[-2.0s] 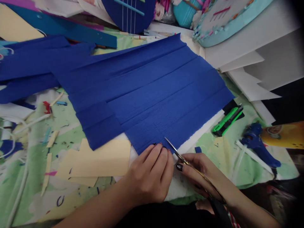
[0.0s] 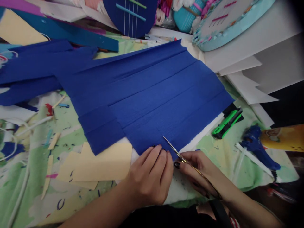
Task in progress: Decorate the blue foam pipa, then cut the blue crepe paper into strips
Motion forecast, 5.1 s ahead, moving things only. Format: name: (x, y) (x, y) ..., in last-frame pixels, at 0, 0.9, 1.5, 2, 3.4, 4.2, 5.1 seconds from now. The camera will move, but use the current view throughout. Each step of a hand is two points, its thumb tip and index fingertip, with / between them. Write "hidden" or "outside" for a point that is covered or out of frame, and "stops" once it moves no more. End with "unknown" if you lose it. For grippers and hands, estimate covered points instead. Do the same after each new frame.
gold-handled scissors: (184, 161) (183, 161) (183, 157) (181, 155) (178, 150) (178, 150) (176, 147)
left hand: (168, 167)/(171, 155) (168, 169)/(172, 156) (169, 172)/(172, 157) (167, 172)/(172, 158) (168, 175)/(173, 159) (168, 176)/(174, 159) (169, 177)/(174, 161)
right hand: (170, 166)/(179, 172) (171, 166)/(181, 171) (173, 163)/(183, 170) (168, 160)/(180, 166) (169, 154)/(178, 161) (168, 156)/(173, 160) (170, 153)/(177, 158)

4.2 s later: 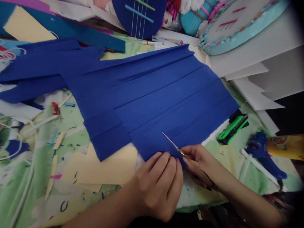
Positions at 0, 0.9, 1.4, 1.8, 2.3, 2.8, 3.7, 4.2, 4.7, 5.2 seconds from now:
gold-handled scissors: (184, 155) (182, 151) (181, 150) (181, 150) (181, 149) (180, 149) (185, 151) (180, 147) (181, 148) (187, 153)
large blue crepe paper sheet: (154, 103) (155, 103) (155, 103) (155, 104) (154, 104) (154, 104) (154, 104) (154, 104) (154, 104) (168, 97)
small blue crepe paper piece: hidden hidden hidden hidden hidden hidden hidden hidden (152, 145) (155, 139)
left hand: (176, 182)/(181, 165) (176, 183)/(181, 167) (177, 185)/(182, 168) (177, 185)/(182, 168) (178, 185)/(182, 168) (177, 186)/(182, 169) (178, 183)/(182, 168) (179, 185)/(183, 170) (179, 186)/(183, 170) (171, 162)/(176, 157)
right hand: (173, 161)/(179, 165) (177, 158)/(183, 163) (173, 154)/(179, 161) (172, 153)/(180, 162) (171, 154)/(180, 160) (172, 156)/(179, 161) (177, 156)/(186, 160) (174, 153)/(183, 159) (175, 155)/(181, 161) (179, 159)/(185, 164)

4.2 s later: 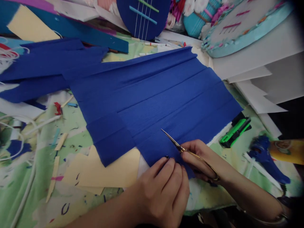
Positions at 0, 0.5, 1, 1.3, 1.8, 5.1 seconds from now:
gold-handled scissors: (184, 150) (184, 150) (190, 156) (203, 169) (196, 174) (227, 164)
large blue crepe paper sheet: (157, 105) (157, 106) (171, 99) (171, 99) (171, 99) (169, 101)
small blue crepe paper piece: hidden (155, 147) (159, 142) (144, 127) (137, 120) hidden
left hand: (184, 189)/(187, 174) (183, 191)/(187, 174) (175, 165)/(180, 160) (145, 116)/(150, 114) (134, 106)/(136, 104) (126, 130)/(139, 118)
right hand: (177, 156)/(187, 162) (178, 158)/(185, 164) (183, 162)/(188, 168) (196, 172)/(187, 149) (191, 174)/(187, 147) (225, 171)/(224, 161)

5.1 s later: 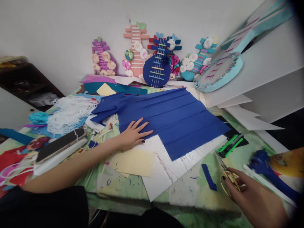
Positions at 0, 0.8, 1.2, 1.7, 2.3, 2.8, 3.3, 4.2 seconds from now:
pale yellow rectangular card: (135, 163) (151, 172) (172, 141) (173, 139) (173, 144) stops
left hand: (145, 139)/(153, 131) (158, 160)/(155, 163) (155, 131)/(160, 131) (158, 142)/(164, 142) (157, 141)/(162, 135) (158, 141)/(164, 139) stops
right hand: (223, 177)/(225, 171) (176, 170)/(172, 160) (182, 146)/(178, 147) (184, 142)/(182, 140) (185, 148)/(183, 143) stops

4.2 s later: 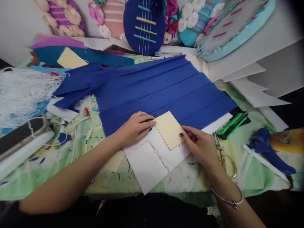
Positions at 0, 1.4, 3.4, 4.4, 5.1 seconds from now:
pale yellow rectangular card: (170, 130) (171, 130) (178, 132) stops
green utility knife: (233, 125) (233, 125) (269, 124) (205, 106) (201, 117)
left hand: (150, 128)/(158, 125) (151, 128)/(158, 126) (177, 140)/(172, 124) (178, 140)/(173, 122) (178, 140)/(174, 121)
right hand: (184, 134)/(182, 127) (185, 133)/(180, 128) (263, 108)/(261, 97) (190, 101)/(185, 96) (179, 113)/(175, 108)

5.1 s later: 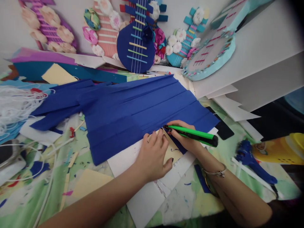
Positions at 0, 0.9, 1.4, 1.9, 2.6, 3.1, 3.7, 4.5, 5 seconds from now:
green utility knife: (192, 134) (192, 134) (191, 136) (190, 139) (191, 138) (190, 139) (190, 140) (191, 141) (191, 143)

